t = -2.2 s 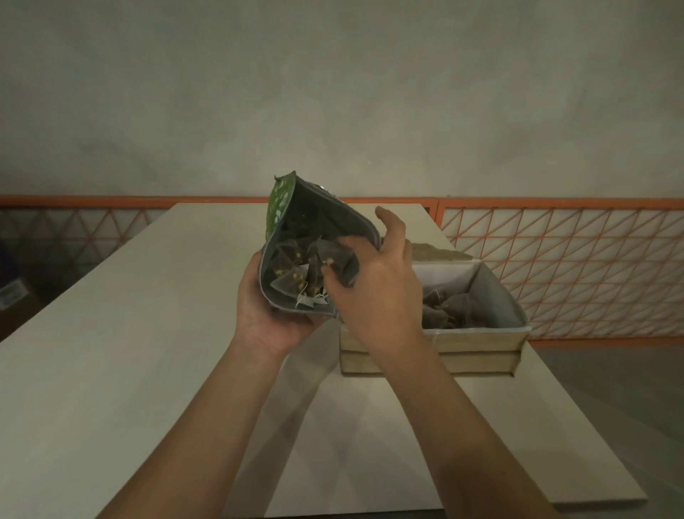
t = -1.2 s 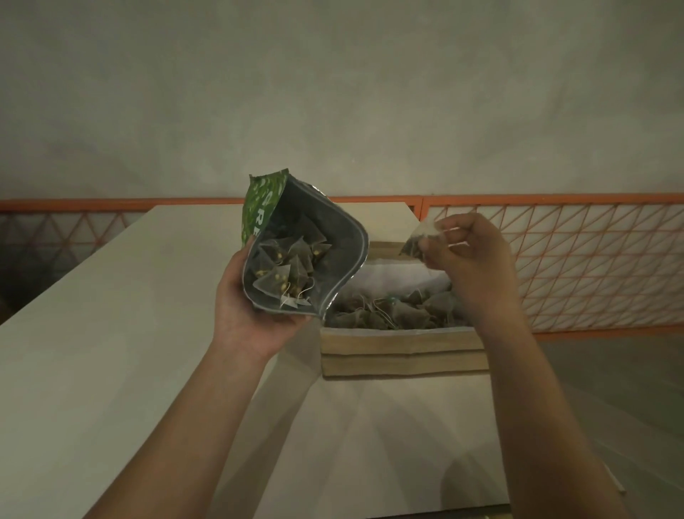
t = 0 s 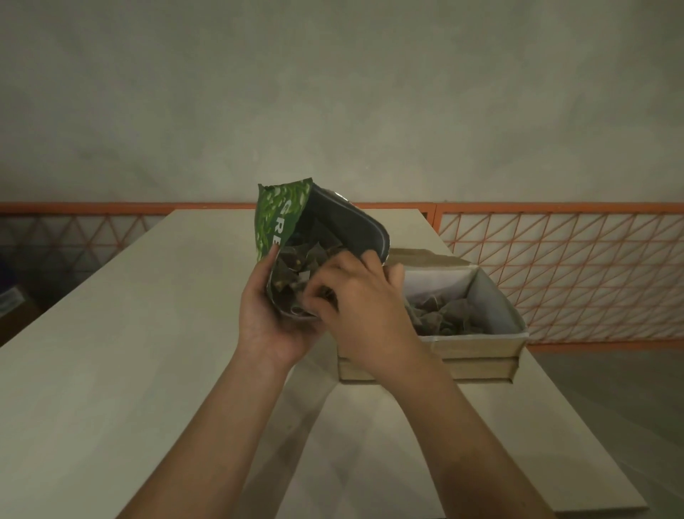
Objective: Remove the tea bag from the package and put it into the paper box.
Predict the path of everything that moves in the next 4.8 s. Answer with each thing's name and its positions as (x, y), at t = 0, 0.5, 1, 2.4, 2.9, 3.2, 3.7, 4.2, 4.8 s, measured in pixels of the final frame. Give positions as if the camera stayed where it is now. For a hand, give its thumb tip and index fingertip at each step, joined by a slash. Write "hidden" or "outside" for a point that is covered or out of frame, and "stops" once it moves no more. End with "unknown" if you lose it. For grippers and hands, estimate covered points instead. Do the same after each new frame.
green foil tea pouch: (312, 241) (320, 251) (323, 251) (310, 248) (313, 248) (318, 249) (321, 248) (324, 249) (315, 248)
pyramid tea bag: (324, 293) (441, 252) hidden hidden hidden hidden hidden hidden hidden
pyramid tea bag: hidden hidden hidden hidden (355, 251) (355, 219) (437, 221) hidden hidden
pyramid tea bag: hidden hidden hidden hidden (328, 276) (360, 257) (438, 265) hidden hidden
left hand: (282, 251)/(325, 249) (287, 250)/(325, 238) (292, 247)/(331, 236) (277, 253)/(317, 254) (287, 248)/(327, 245) (289, 247)/(330, 241) (290, 246)/(325, 235) (296, 244)/(334, 233) (288, 250)/(329, 246)
right hand: (304, 293)/(306, 295) (450, 230)/(465, 229) (414, 279)/(410, 286) (320, 295)/(318, 283) (346, 256)/(331, 235) (372, 216)/(369, 198) (455, 214)/(461, 202) (417, 281)/(407, 279) (327, 279)/(319, 260)

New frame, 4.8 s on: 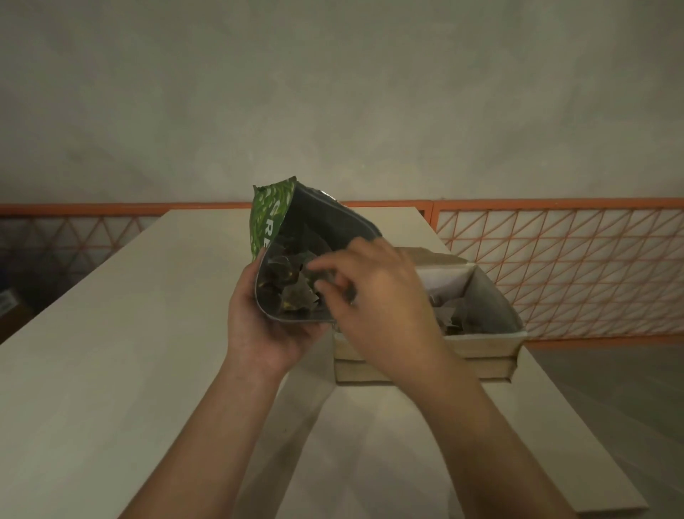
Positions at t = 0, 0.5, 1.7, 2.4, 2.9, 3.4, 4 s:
green foil tea pouch: (308, 248) (305, 251) (297, 234) (323, 215) (327, 209) (336, 203) (314, 179)
pyramid tea bag: (300, 294) (310, 280) hidden hidden hidden hidden hidden
pyramid tea bag: hidden hidden hidden hidden (360, 214) (380, 295) (380, 295)
left hand: (281, 251)/(322, 247) (268, 252)/(310, 251) (274, 234)/(313, 228) (299, 219)/(328, 216) (306, 207)/(336, 204) (310, 200)/(338, 198) (310, 174)/(343, 180)
right hand: (321, 280)/(312, 260) (309, 280)/(317, 281) (327, 232)/(320, 226) (322, 243)/(324, 236) (355, 227)/(354, 210) (365, 223)/(387, 223) (352, 159)/(341, 138)

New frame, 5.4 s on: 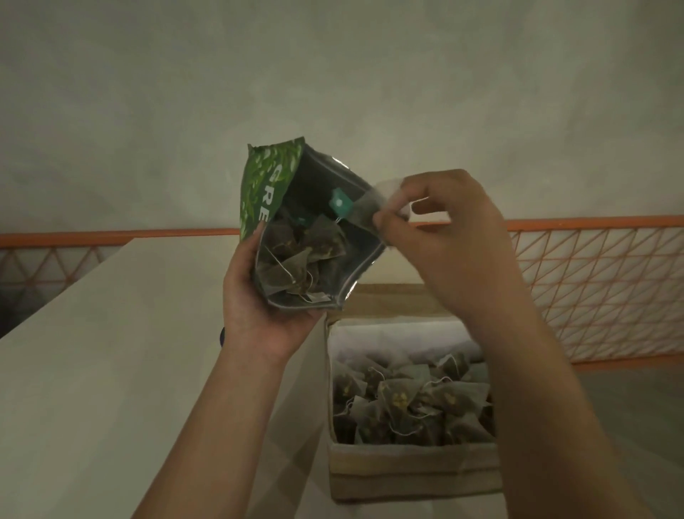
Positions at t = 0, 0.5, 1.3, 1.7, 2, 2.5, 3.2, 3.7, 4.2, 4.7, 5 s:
green foil tea pouch: (308, 225) (316, 230) (321, 217) (321, 224) (320, 227) (321, 228) (332, 229) (335, 230) (327, 229) (334, 229) (333, 229)
pyramid tea bag: (373, 208) (386, 325) (380, 343) (378, 352) stops
pyramid tea bag: hidden hidden hidden (355, 220) (369, 224) (405, 225) (405, 239) (384, 268) (438, 222) (414, 362) (414, 362)
pyramid tea bag: hidden hidden hidden hidden (306, 259) (308, 268) (346, 291) (337, 288) (383, 213) (389, 257) (434, 175)
left hand: (274, 228)/(320, 211) (279, 232)/(317, 219) (287, 235)/(329, 229) (289, 227)/(335, 216) (292, 228)/(332, 220) (292, 229)/(330, 223) (299, 232)/(341, 228) (298, 236)/(342, 234) (295, 231)/(334, 222) stops
right hand: (379, 213)/(386, 210) (381, 331)/(376, 315) (307, 277)/(313, 267) (369, 204)/(376, 211) (377, 198)/(387, 208) (377, 219)/(382, 216) (371, 225)/(370, 227) (331, 284)/(341, 280) (399, 208)/(396, 214) (393, 250)/(397, 259) (446, 173)/(440, 179)

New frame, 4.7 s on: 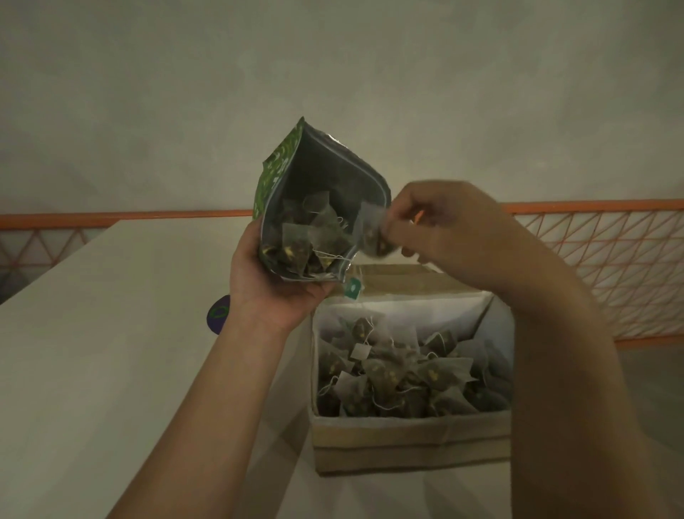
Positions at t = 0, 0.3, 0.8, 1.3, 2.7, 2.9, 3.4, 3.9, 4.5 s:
pyramid tea bag: (373, 230) (419, 140) (351, 348) (351, 348) hidden hidden hidden hidden hidden
pyramid tea bag: hidden hidden (327, 241) (331, 240) (354, 350) (354, 350) (357, 349) (357, 349) (384, 330)
pyramid tea bag: (296, 245) (294, 245) (297, 245) (302, 246) (295, 240) (298, 241) (295, 243) (296, 243) (362, 229)
right hand: (377, 222)/(381, 231) (432, 138)/(426, 145) (345, 232)/(347, 241) (334, 217)/(331, 224) (347, 297)/(355, 287) (350, 296)/(347, 289) (335, 291)/(361, 274) (325, 288)/(337, 295) (365, 168)/(358, 174)

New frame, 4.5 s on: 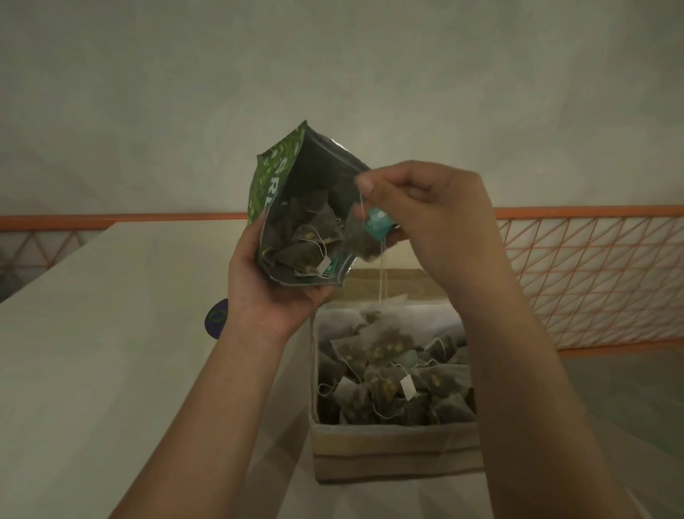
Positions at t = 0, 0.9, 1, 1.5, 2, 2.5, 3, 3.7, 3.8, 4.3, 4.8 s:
green foil tea pouch: (307, 205) (319, 209) (318, 209) (333, 211) (348, 219) (356, 219) (338, 207) (331, 205) (324, 208) (329, 203) (330, 204)
pyramid tea bag: hidden (307, 254) (308, 256) (346, 224) (399, 180) hidden hidden hidden hidden hidden hidden
pyramid tea bag: hidden hidden hidden hidden hidden hidden hidden (327, 217) (366, 189) (401, 278) hidden
left hand: (278, 209)/(323, 201) (286, 210)/(331, 203) (285, 212)/(330, 208) (296, 221)/(338, 215) (312, 220)/(355, 210) (314, 220)/(353, 212) (307, 218)/(347, 214) (303, 215)/(345, 210) (298, 212)/(344, 209) (292, 206)/(335, 197) (301, 208)/(346, 204)
right hand: (368, 174)/(360, 180) (364, 211)/(362, 211) (343, 227)/(328, 218) (329, 268)/(324, 259) (413, 174)/(431, 170) (422, 292)/(425, 283) (357, 214)/(346, 212) (329, 224)/(320, 213) (365, 199)/(361, 190) (381, 258)/(406, 254) (368, 235)/(356, 223)

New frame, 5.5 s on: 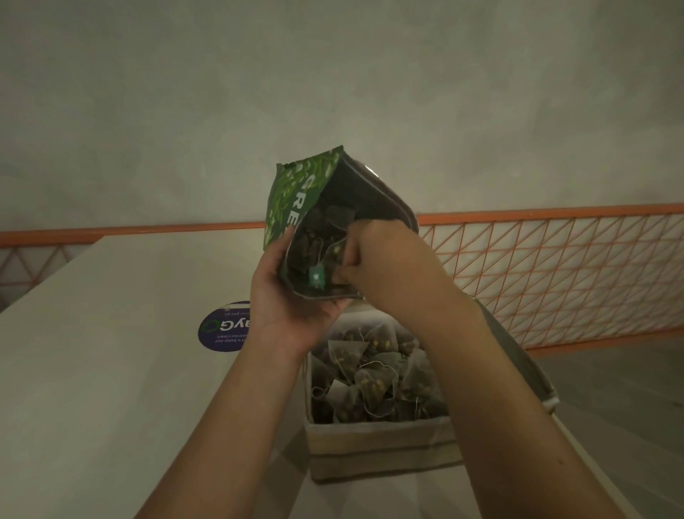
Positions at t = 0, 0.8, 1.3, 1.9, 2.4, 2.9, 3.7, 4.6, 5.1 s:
green foil tea pouch: (329, 220) (319, 218) (236, 287) (195, 380) (161, 350) (173, 379) (176, 407) (181, 390) (170, 383)
pyramid tea bag: (339, 259) (396, 369) hidden hidden hidden hidden hidden hidden hidden
left hand: (298, 235)/(339, 229) (279, 224)/(323, 213) (176, 283)/(237, 277) (137, 359)/(180, 349) (117, 339)/(179, 326) (137, 354)/(196, 341) (124, 432)/(118, 362) (112, 380)/(142, 347) (138, 397)/(150, 357)
right hand: (338, 264)/(344, 258) (382, 250)/(399, 223) (311, 235)/(290, 213) (214, 305)/(207, 268) (170, 330)/(163, 281) (190, 332)/(185, 288) (174, 355)/(162, 318) (208, 343)/(204, 320) (229, 356)/(216, 313)

